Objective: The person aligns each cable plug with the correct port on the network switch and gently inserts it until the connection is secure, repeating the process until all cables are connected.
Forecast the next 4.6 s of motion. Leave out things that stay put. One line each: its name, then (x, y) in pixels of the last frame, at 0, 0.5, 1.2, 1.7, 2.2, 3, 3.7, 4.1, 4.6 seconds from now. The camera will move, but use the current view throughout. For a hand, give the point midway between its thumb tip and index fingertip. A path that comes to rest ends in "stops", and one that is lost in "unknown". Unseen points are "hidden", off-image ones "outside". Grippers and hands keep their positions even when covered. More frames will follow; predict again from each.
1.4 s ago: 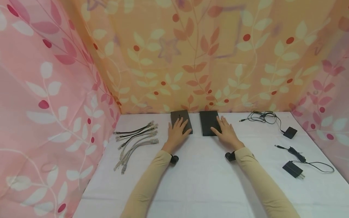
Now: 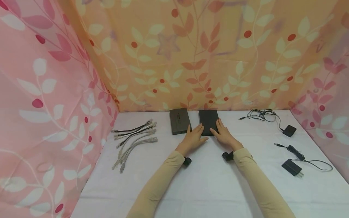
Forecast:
black network switch: (209, 122) (209, 124) (209, 126) (208, 128) (207, 129) (206, 130) (206, 130) (208, 133) (208, 135)
left hand: (206, 133) (207, 136) (206, 138) (203, 138) (205, 139) (208, 137) (211, 138) (210, 142) (208, 144)

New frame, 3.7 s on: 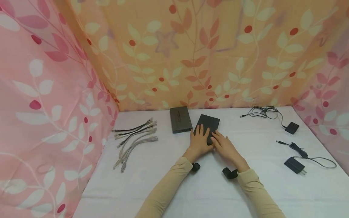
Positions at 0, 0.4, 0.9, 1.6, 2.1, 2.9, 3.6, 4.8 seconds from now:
black network switch: (207, 128) (209, 132) (208, 133) stops
black power adapter with cord: (294, 165) (294, 165) (294, 165) (294, 165) (294, 165) (294, 165) (295, 155) (286, 154)
left hand: (212, 137) (211, 141) (209, 143) (203, 144) stops
right hand: (212, 136) (220, 130) (222, 128) (219, 133) (221, 136) (262, 138) (288, 144) (276, 133)

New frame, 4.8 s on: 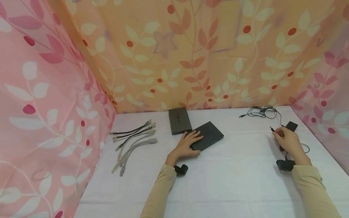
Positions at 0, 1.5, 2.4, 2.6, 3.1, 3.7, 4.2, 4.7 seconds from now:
black power adapter with cord: (291, 156) (291, 165) stops
right hand: (275, 133) (234, 138) (225, 144) (224, 145) (223, 145) stops

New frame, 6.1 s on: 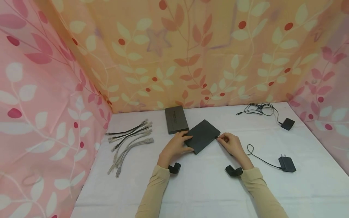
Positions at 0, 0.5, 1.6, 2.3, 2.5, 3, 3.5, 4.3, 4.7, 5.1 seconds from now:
black network switch: (202, 136) (204, 137) (211, 138) (214, 138) (214, 137) (216, 137) (214, 135) stops
black power adapter with cord: (287, 164) (289, 166) (277, 167) stops
left hand: (192, 144) (193, 145) (203, 150) (207, 157) (209, 157) (214, 160) (213, 157) (189, 144) (172, 137) (160, 135)
right hand: (218, 140) (220, 137) (218, 130) unknown

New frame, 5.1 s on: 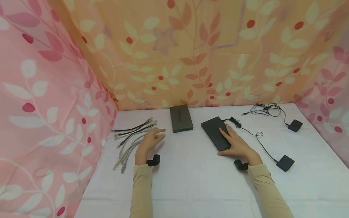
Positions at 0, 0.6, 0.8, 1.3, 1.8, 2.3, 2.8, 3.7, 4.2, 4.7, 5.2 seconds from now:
black network switch: (218, 133) (218, 133) (217, 132) (211, 132) (207, 132) (206, 132) (205, 132) (206, 131) (205, 131) (207, 128) (210, 126)
left hand: (165, 133) (172, 135) (174, 136) (175, 137) (179, 136) (192, 130) (190, 129) (192, 128) (190, 127) (192, 126) (189, 123)
right hand: (219, 142) (219, 140) (219, 139) (213, 139) (209, 139) (208, 139) (208, 139) (208, 139) (205, 138) (209, 135) (214, 132)

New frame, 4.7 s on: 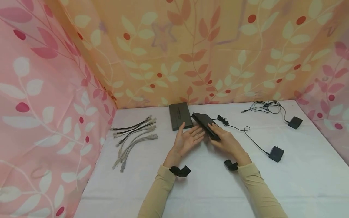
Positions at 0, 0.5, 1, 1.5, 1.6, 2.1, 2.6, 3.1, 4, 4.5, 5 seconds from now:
black network switch: (207, 126) (210, 124) (214, 124) (217, 123) (217, 123) (215, 126) stops
short gray ethernet cable: (133, 145) (133, 145) (133, 145) (133, 145) (133, 145) (133, 145) (133, 145) (136, 145) (136, 144) (137, 143) (139, 142)
left hand: (192, 124) (189, 122) (174, 117) (157, 117) (154, 118) (144, 121) (148, 129) (151, 137) (152, 136) (152, 133) (157, 130)
right hand: (209, 133) (214, 130) (218, 128) (221, 127) (221, 128) (218, 132) stops

